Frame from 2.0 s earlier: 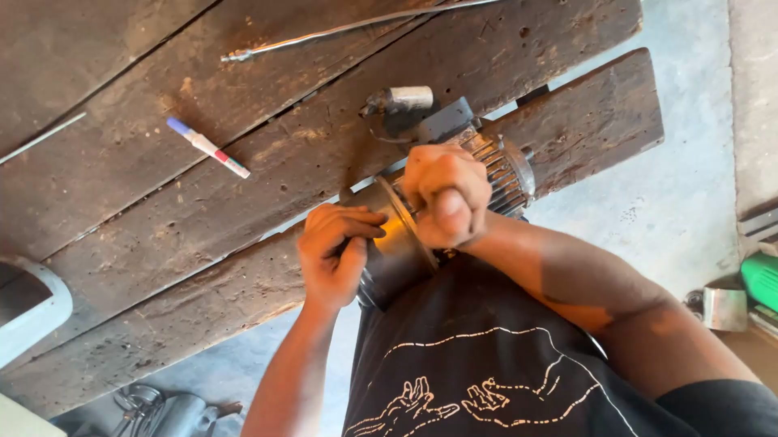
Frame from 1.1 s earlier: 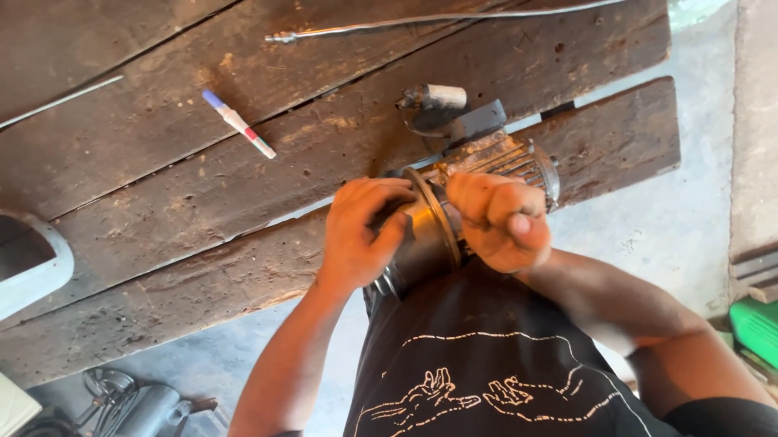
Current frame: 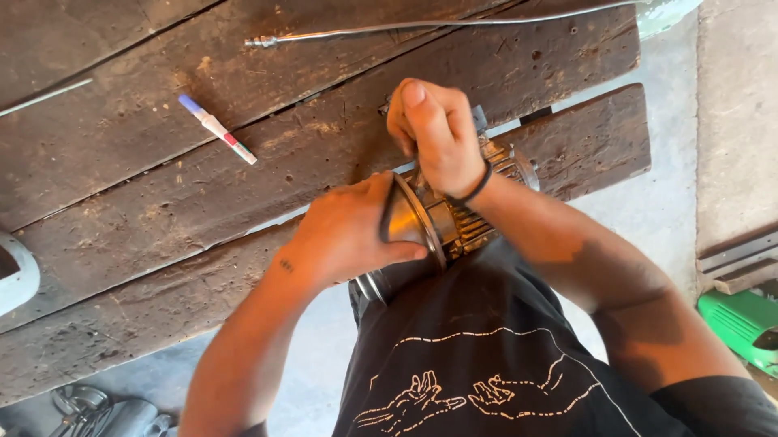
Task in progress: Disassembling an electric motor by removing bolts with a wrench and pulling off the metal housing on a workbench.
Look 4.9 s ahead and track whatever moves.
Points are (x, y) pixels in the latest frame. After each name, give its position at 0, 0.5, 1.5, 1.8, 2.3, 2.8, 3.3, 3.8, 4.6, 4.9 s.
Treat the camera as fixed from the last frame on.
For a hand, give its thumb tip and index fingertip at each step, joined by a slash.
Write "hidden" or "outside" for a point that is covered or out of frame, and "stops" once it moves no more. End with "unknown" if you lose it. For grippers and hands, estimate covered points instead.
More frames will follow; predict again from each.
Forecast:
electric motor with steel pump housing: (440, 218) (441, 212) (437, 228) (442, 214) (434, 209) (431, 208) (412, 261) (397, 262) (387, 244) (391, 241)
silver combination wrench: hidden hidden (499, 102) (637, 132) (576, 156) stops
left hand: (420, 256)/(389, 197) (438, 261)/(390, 170) (420, 220)/(405, 180) (341, 252)/(337, 242) (321, 245)/(332, 230) (327, 226)/(333, 192) (312, 291)/(314, 223) (323, 285)/(321, 232) (300, 275)/(303, 234) (298, 274)/(303, 237)
right hand: (411, 88)/(415, 144) (401, 70)/(428, 118) outside/(502, 54) (699, 112)/(663, 120) (594, 152)/(598, 153) (527, 160)/(520, 143) (499, 208)/(493, 189) (472, 214)/(469, 181) (470, 185)/(459, 172) (464, 163)/(457, 163)

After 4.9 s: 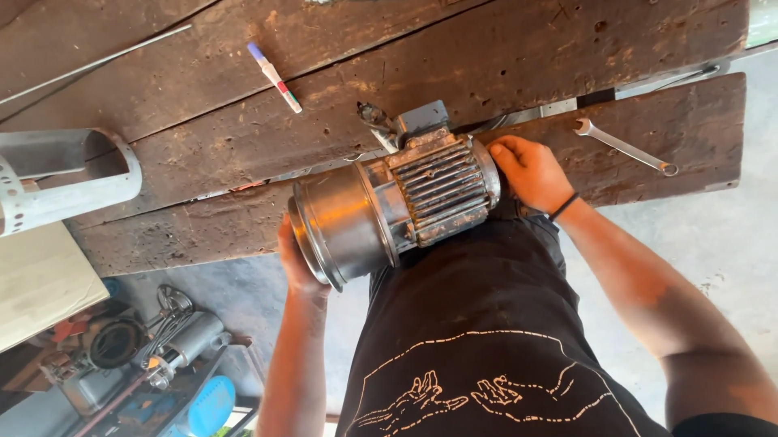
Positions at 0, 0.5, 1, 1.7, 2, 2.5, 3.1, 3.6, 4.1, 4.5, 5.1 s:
electric motor with steel pump housing: (395, 204) (410, 209) (452, 212) (550, 227) (544, 227) (534, 230) (529, 229) (523, 215) (520, 208) (500, 208) (418, 198)
left hand: (291, 207)/(311, 180) (341, 254)/(314, 193) (426, 296)/(369, 171) (529, 325)/(510, 191) (518, 324)/(500, 194) (509, 325)/(490, 199) (505, 318)/(483, 195) (489, 283)/(465, 163) (490, 275)/(459, 155) (497, 300)/(499, 189) (416, 286)/(334, 182)
right hand: (493, 143)/(489, 144) (503, 223)/(479, 154) (537, 222)/(521, 144) (634, 225)/(622, 174) (633, 214)/(617, 166) (628, 207)/(610, 162) (628, 209)/(603, 165) (616, 206)/(585, 164) (611, 170)/(560, 123) (586, 163)/(531, 123) (460, 134)/(437, 124)

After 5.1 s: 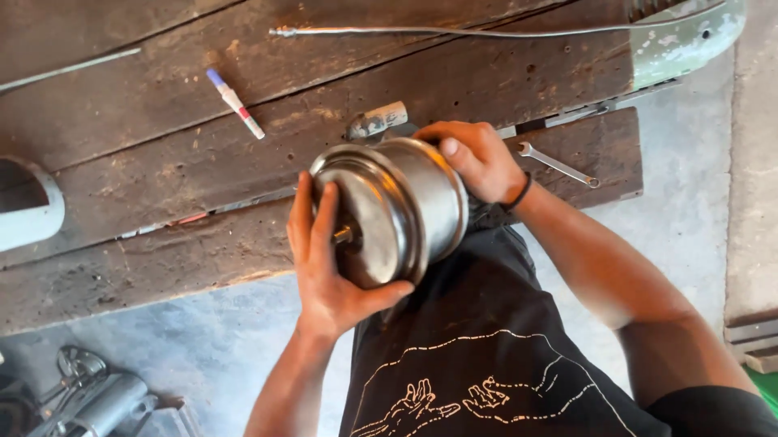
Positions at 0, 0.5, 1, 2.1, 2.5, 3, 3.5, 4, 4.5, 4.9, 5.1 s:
electric motor with steel pump housing: (407, 204) (473, 190) (566, 172) (385, 160) (403, 118) (369, 108) (349, 134) (361, 122) (365, 138) (360, 147) (357, 147)
silver combination wrench: (559, 165) hidden hidden hidden hidden hidden hidden (557, 170) (557, 163) (516, 108) (431, 83)
left hand: (411, 288)/(329, 189) (505, 274)/(447, 165) (398, 156)/(370, 91) (325, 199)/(310, 144) (328, 112)/(301, 52) (272, 86)/(292, 65) (263, 152)/(292, 154) (272, 110)/(232, 47) (315, 95)/(306, 85) (316, 124)/(300, 115) (321, 130)/(299, 117)
right hand: (444, 143)/(413, 139) (561, 111)/(518, 88) (669, 187)/(653, 84) (347, 91)/(310, 65) outside outside/(328, 28) (267, 32)/(271, 79) (527, 194)/(542, 169) (537, 164)/(551, 151) (527, 101)/(532, 75) (491, 58)/(442, 96)

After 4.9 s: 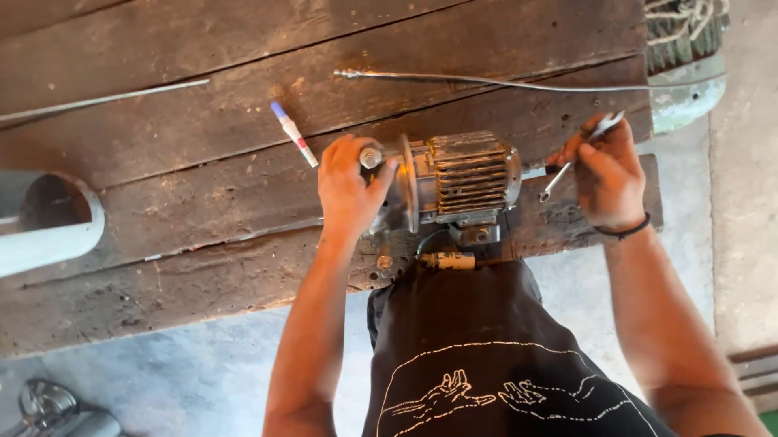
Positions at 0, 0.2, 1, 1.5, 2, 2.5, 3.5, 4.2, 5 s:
electric motor with steel pump housing: (432, 182) (428, 182) (425, 187) (422, 192) (432, 200) (433, 204) (441, 186) (443, 193) (439, 208)
silver combination wrench: (581, 155) (541, 133) (448, 137) (426, 147) (412, 150) (417, 157) (430, 173) (439, 159) (451, 141)
left hand: (394, 161)/(379, 152) (394, 166)/(378, 153) (415, 159)/(385, 167) (407, 157)/(380, 173) (400, 178)/(383, 192) (405, 193)/(381, 208) (400, 178)/(379, 209) (396, 181)/(377, 208) (412, 197)/(386, 217)
right hand: (584, 150)/(590, 129) (587, 116)/(534, 144) (483, 123)/(447, 151) (457, 112)/(428, 142) (423, 86)/(416, 137) (409, 93)/(412, 143) (423, 150)/(449, 170) (457, 221)/(472, 229) (468, 82)/(468, 139)

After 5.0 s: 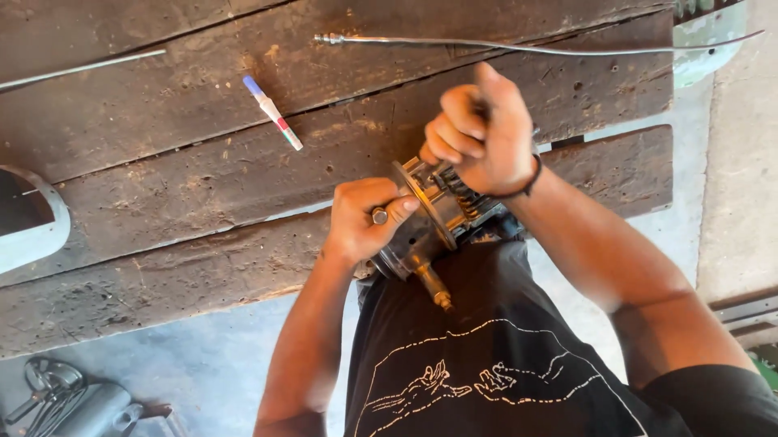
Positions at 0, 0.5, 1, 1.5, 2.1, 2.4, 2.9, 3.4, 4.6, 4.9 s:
electric motor with steel pump housing: (444, 206) (442, 204) (441, 204) (446, 190) (436, 194) (439, 197) (444, 198) (518, 195) (639, 221) (635, 217)
silver combination wrench: (462, 140) (419, 143) (447, 183) (471, 219) (541, 115) (548, 139) (576, 164) (608, 186) hidden hidden
left hand: (414, 200)/(385, 219) (411, 195)/(380, 217) (416, 196)/(393, 218) (419, 195)/(393, 220) (396, 224)/(377, 180) (355, 238)/(350, 222) (359, 228)/(369, 256) (524, 214)/(478, 232) (684, 188)/(676, 141) (688, 167)/(675, 125)
right hand: (485, 69)/(480, 135) (404, 53)/(419, 119) (463, 125)/(474, 164) (517, 259)/(515, 254) (501, 120)/(521, 114) (519, 135)/(526, 129) (516, 162)/(540, 148) (582, 173)/(586, 173) (704, 255)/(690, 199) (711, 246)/(702, 193)

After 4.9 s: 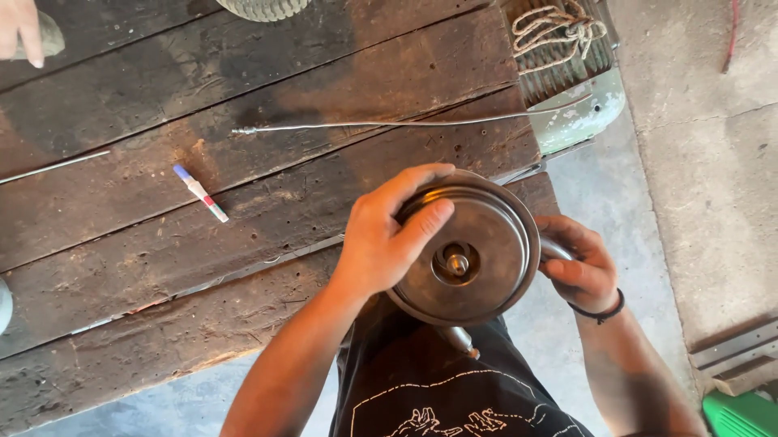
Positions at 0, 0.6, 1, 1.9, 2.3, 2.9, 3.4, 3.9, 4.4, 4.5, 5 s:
electric motor with steel pump housing: (462, 250) (442, 241) (422, 226) (373, 214) (406, 209) (476, 210) (491, 206) (423, 215) (426, 211) (426, 211) (456, 216)
left hand: (451, 203)/(447, 173) (426, 187)/(424, 161) (396, 166)/(399, 143) (296, 180)/(307, 161) (371, 200)/(358, 138) (467, 217)/(475, 165) (481, 210)/(486, 170) (388, 223)/(397, 183) (395, 232)/(401, 198) (394, 232)/(400, 198) (439, 266)/(429, 199)
right hand: (548, 270)/(533, 225) (535, 265)/(518, 219) (521, 245)/(496, 200) (421, 156)/(397, 152) (493, 146)/(455, 146) (590, 151)/(546, 150) (588, 150)/(546, 151) (542, 147)/(488, 151) (557, 148)/(502, 150) (557, 150)/(504, 151) (585, 162)/(538, 157)

